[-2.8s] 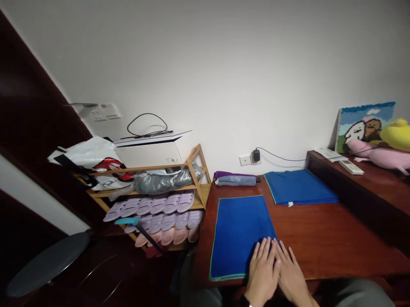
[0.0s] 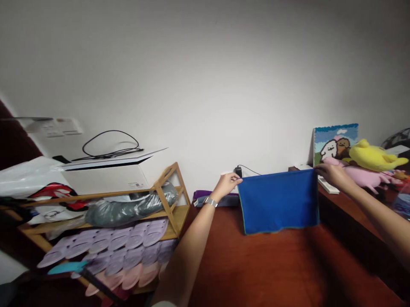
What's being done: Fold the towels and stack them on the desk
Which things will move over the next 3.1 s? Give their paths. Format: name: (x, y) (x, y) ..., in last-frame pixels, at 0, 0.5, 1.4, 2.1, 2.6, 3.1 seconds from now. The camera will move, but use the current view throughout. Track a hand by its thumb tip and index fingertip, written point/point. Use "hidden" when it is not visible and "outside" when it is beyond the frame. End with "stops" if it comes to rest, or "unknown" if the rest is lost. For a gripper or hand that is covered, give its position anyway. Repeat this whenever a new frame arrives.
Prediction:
light blue towel with white lettering: (224, 201) (224, 201) (224, 201) (209, 241) (206, 284) (205, 275)
left hand: (244, 179)/(241, 181) (259, 211)/(260, 212) (213, 244)/(218, 241) unknown
right hand: (316, 168)/(314, 168) (312, 198)/(308, 197) (261, 214)/(259, 212) (223, 259)/(212, 250) outside/(216, 306) outside/(216, 306)

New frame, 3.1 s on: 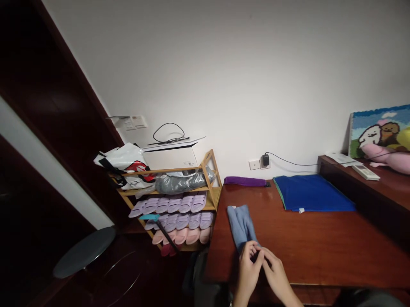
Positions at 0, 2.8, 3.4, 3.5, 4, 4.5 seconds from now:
light blue towel with white lettering: (243, 229) (280, 244) stops
left hand: (261, 249)/(259, 245) (208, 262)/(207, 259) (230, 220)/(228, 212) (229, 222)/(227, 214) (230, 220)/(229, 212) (232, 218)/(232, 211)
right hand: (261, 255)/(254, 247) (384, 265)/(383, 269) (321, 220)/(320, 212) (323, 220)/(322, 212) (314, 220)/(314, 211) (309, 217)/(308, 209)

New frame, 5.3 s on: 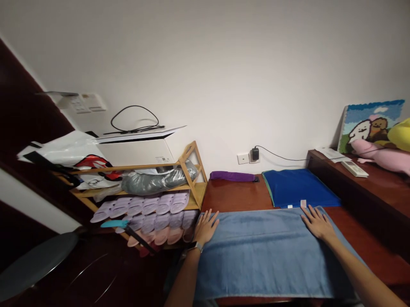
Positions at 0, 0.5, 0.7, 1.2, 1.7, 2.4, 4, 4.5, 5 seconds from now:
light blue towel with white lettering: (270, 252) (270, 252) (270, 252) (270, 252) (270, 252) (271, 251) (274, 249) (263, 248) (268, 252)
left hand: (217, 221)/(217, 212) (217, 221)/(216, 212) (214, 222)/(213, 212) (211, 219)/(210, 211) (232, 226)/(233, 215) (216, 231)/(219, 225) (231, 262)/(235, 253) unknown
right hand: (303, 217)/(304, 208) (287, 220)/(285, 211) (307, 219)/(305, 209) (313, 217)/(313, 208) (285, 224)/(283, 213) (304, 226)/(301, 215) (350, 233)/(343, 228) (316, 204)/(318, 204) (320, 203)/(320, 206)

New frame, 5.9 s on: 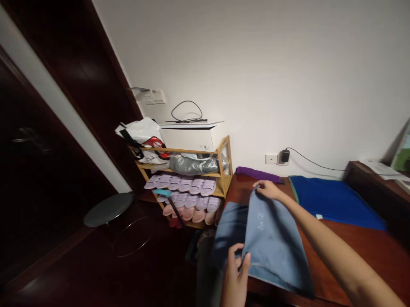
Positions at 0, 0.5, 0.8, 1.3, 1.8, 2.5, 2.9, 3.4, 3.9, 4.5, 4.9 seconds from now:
light blue towel with white lettering: (267, 240) (251, 241) (243, 242) (241, 234) (279, 249) (299, 246) (278, 225) (270, 214) (272, 227) (263, 230) (286, 242)

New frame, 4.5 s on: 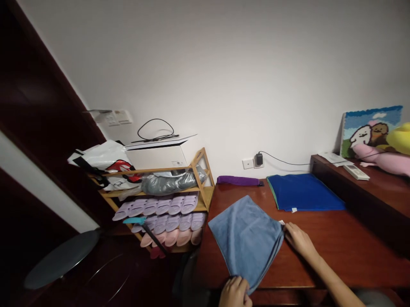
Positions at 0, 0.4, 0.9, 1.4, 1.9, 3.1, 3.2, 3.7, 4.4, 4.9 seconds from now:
light blue towel with white lettering: (246, 239) (262, 245) (288, 239) (260, 248) (261, 249) (261, 239) (259, 234) (258, 222) (256, 225) (258, 221)
left hand: (237, 300)/(246, 294) (262, 298)/(272, 294) (246, 262)/(253, 267) (217, 271)/(219, 272) (228, 214)/(228, 208) (223, 226)/(222, 222) (219, 216)/(218, 213) (210, 186)/(208, 181) (208, 185)/(207, 185) (211, 185)/(208, 185)
right hand: (288, 232)/(284, 233) (306, 215)/(305, 212) (253, 184)/(248, 181) (284, 239)/(283, 229) (282, 211)/(283, 211) (276, 188)/(273, 187) (283, 183)/(280, 179) (304, 180)/(303, 177) (312, 187)/(311, 184) (311, 187)/(311, 185)

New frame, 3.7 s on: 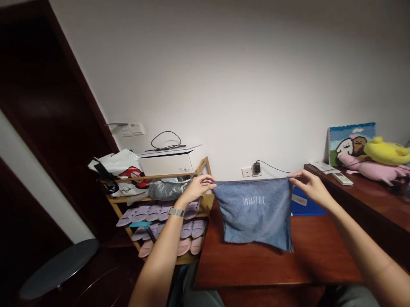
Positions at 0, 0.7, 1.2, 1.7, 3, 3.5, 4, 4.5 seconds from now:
light blue towel with white lettering: (255, 212) (253, 212) (254, 210) (257, 200) (251, 244) stops
left hand: (216, 186)/(214, 182) (215, 184)/(214, 185) (217, 185)/(215, 185) (212, 179)/(210, 178) (227, 245)/(222, 237) (239, 226)/(238, 218) (236, 221)/(236, 213) (259, 222)/(259, 215)
right hand: (290, 179)/(291, 178) (296, 184)/(297, 183) (296, 184)/(297, 184) (311, 178)/(311, 179) (264, 226)/(259, 217) (266, 221)/(267, 213) (262, 220)/(264, 212) (262, 223)/(263, 214)

